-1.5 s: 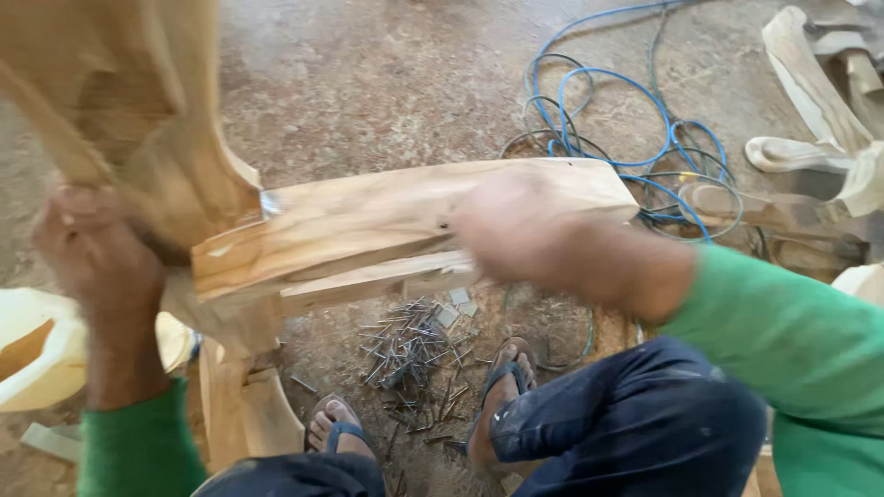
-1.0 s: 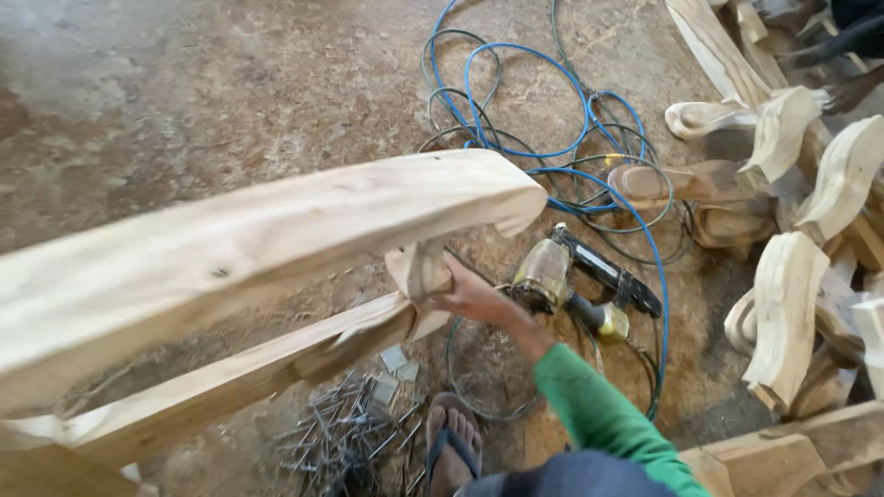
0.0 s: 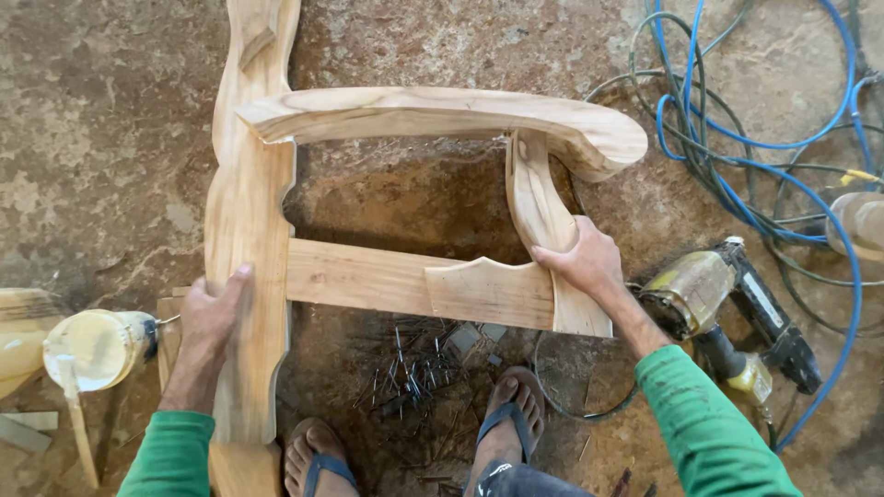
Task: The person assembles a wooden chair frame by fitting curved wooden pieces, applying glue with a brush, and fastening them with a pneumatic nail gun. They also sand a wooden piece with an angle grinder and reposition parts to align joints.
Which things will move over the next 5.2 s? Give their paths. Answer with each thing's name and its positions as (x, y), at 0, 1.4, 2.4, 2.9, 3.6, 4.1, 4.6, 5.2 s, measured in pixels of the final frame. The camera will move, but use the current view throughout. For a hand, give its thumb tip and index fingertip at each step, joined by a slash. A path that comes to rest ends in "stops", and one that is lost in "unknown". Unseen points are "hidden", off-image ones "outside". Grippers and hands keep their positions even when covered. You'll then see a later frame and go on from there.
wooden chair side frame with armrest: (380, 279) (412, 269) stops
curved scalloped wooden panel with glue streak: (173, 331) (173, 331) (237, 349) (248, 360) (308, 239) (496, 256) (491, 311) (489, 313)
left hand: (245, 272)/(237, 277) outside (248, 373)/(192, 384) (267, 352)/(204, 346) (362, 289)/(330, 281) (486, 254)/(499, 176) (483, 228)/(490, 178) (509, 277)/(535, 220)

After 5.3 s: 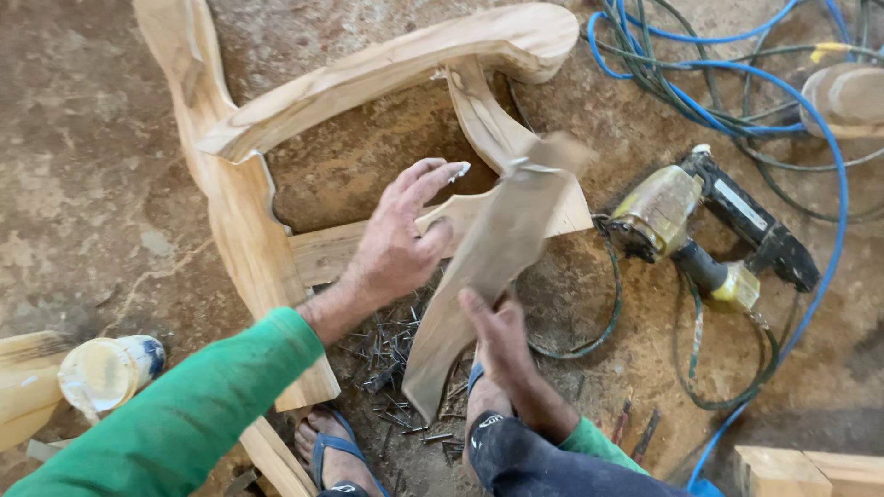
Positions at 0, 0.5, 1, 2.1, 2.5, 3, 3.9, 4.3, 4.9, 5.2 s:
curved scalloped wooden panel with glue streak: (486, 269) (777, 277) (748, 251) (432, 255) (355, 244) (331, 149) (334, 140) (335, 138) (293, 138) (282, 134)
left hand: (439, 225)/(455, 171) (525, 253)/(514, 203) (527, 299)/(532, 279) (339, 350)/(333, 330) (287, 336)/(285, 326) (256, 214)/(250, 199) (269, 211)/(236, 184) (268, 208)/(238, 184) (262, 211)/(240, 193) (265, 218)/(233, 195)
right hand: (471, 293)/(477, 278) (775, 281)/(808, 263) (731, 260)/(749, 240) (443, 280)/(442, 263) (451, 182)/(449, 189) (446, 131)/(445, 134) (457, 117)/(458, 120) (458, 125)/(467, 130) (340, 184)/(304, 76) (325, 188)/(292, 94)

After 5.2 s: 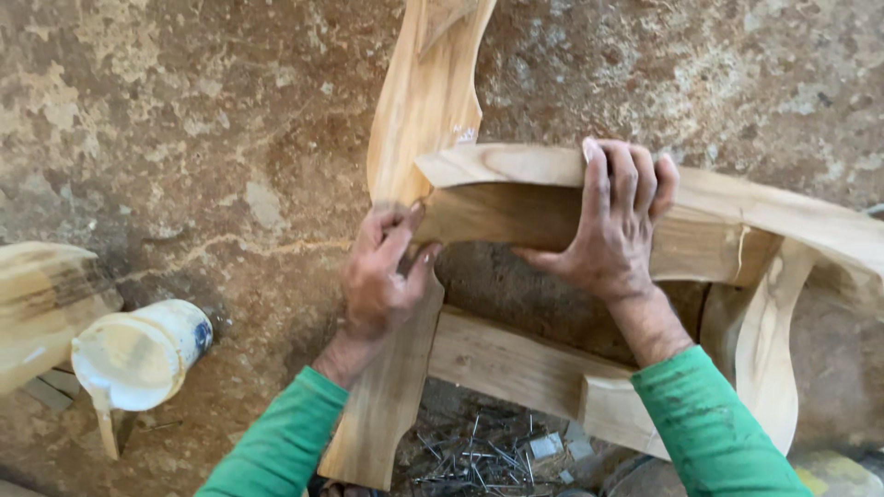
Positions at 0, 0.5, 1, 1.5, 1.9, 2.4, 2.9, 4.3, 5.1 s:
curved scalloped wooden panel with glue streak: (573, 224) (568, 217) (576, 221) (580, 225) (595, 330) (595, 330) (595, 330) (455, 373) (362, 366)
left hand: (435, 248)/(418, 205) (433, 261)/(415, 215) (432, 259)/(410, 226) (437, 242)/(419, 206) (381, 349)/(358, 291) (359, 472)/(329, 421) (355, 495)/(324, 444) outside/(369, 442) outside
right hand: (520, 247)/(592, 141) (517, 252)/(582, 162) (515, 248)/(585, 159) (519, 239)/(590, 135) outside outside unknown

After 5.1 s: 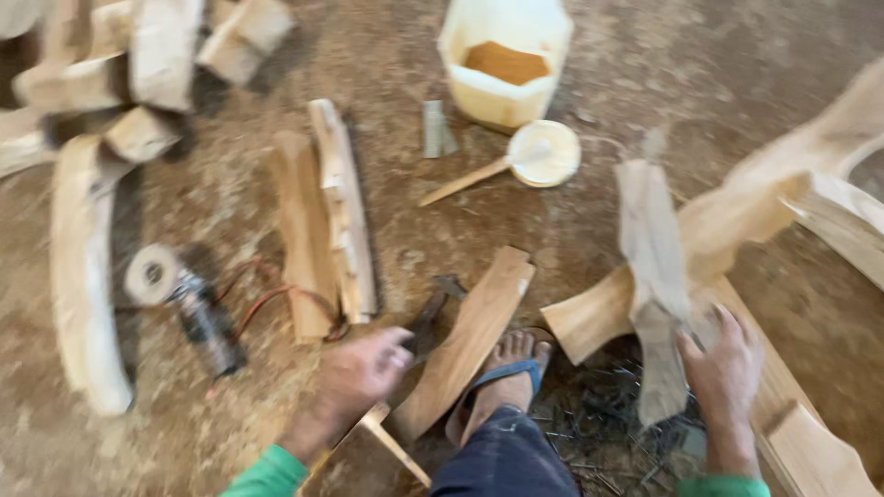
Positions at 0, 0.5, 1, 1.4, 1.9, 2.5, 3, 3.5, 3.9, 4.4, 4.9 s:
curved scalloped wooden panel with glue streak: (653, 283) (671, 298) (671, 298) (671, 298) (671, 298) (670, 284) (638, 281) (656, 269) (660, 283) (649, 264) (648, 260)
angle grinder with red sanding disc: (191, 306) (337, 282) (452, 262) (527, 249) (550, 247) (494, 225) (490, 239) (551, 267) (559, 271) (575, 285) (583, 293)
right hand: (675, 331)/(715, 304) (704, 427)/(722, 418) (539, 350)/(530, 325) (495, 385)/(487, 350) (531, 376)/(546, 325) (655, 375)/(681, 370) (668, 379)/(686, 384) (701, 355)/(718, 349) (699, 355)/(714, 343) stops

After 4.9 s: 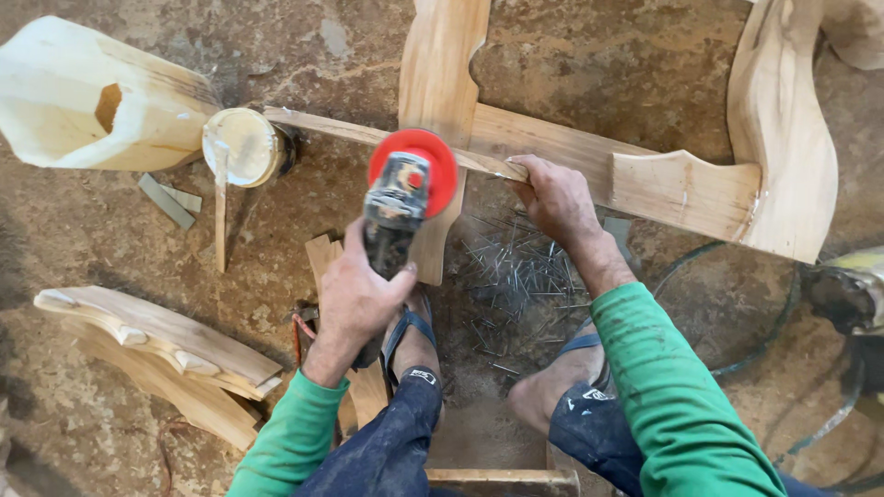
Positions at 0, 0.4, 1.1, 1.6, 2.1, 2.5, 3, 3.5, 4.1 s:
curved scalloped wooden panel with glue streak: (407, 142) (400, 141) (399, 141) (395, 140) (403, 140) (398, 141) (473, 157) (523, 150) (518, 159)
angle grinder with red sanding disc: (394, 214) (418, 223) (408, 214) (409, 213) (329, 187) (397, 209) (315, 203) (354, 209) (386, 206)
left hand: (411, 268)/(369, 216) (420, 277)/(382, 222) (419, 270)/(380, 214) (414, 267)/(377, 211) (361, 238)/(317, 198) (407, 265)/(369, 211) (351, 248)/(311, 211) (380, 256)/(348, 223) (402, 262)/(363, 213)
right hand: (513, 185)/(513, 163) (510, 184)/(512, 163) (512, 186)/(515, 164) (517, 183)/(515, 162) (515, 181)/(515, 160) (517, 183)/(516, 163) (612, 180)/(612, 163) (624, 190)/(630, 160) (619, 194)/(623, 164)

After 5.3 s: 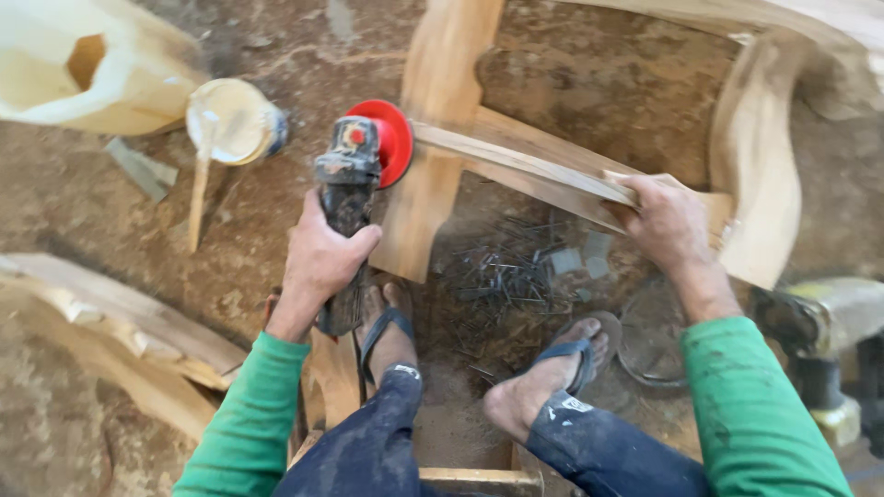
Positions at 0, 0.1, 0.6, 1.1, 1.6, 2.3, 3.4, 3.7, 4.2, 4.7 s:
curved scalloped wooden panel with glue streak: (518, 163) (520, 164) (495, 155) (488, 144) (517, 154) (521, 158) (528, 158) (519, 151) (512, 155) (504, 154)
angle grinder with red sanding disc: (348, 179) (366, 187) (534, 219) (520, 199) (342, 152) (458, 194) (384, 153) (319, 144) (428, 186) (557, 214)
left hand: (373, 228)/(335, 198) (389, 237)/(348, 197) (509, 277)/(495, 207) (496, 261)/(478, 191) (367, 199)/(329, 165) (448, 259)/(419, 195) (388, 213)/(353, 168) (346, 191)/(314, 162) (424, 250)/(395, 189) (519, 276)/(513, 201)

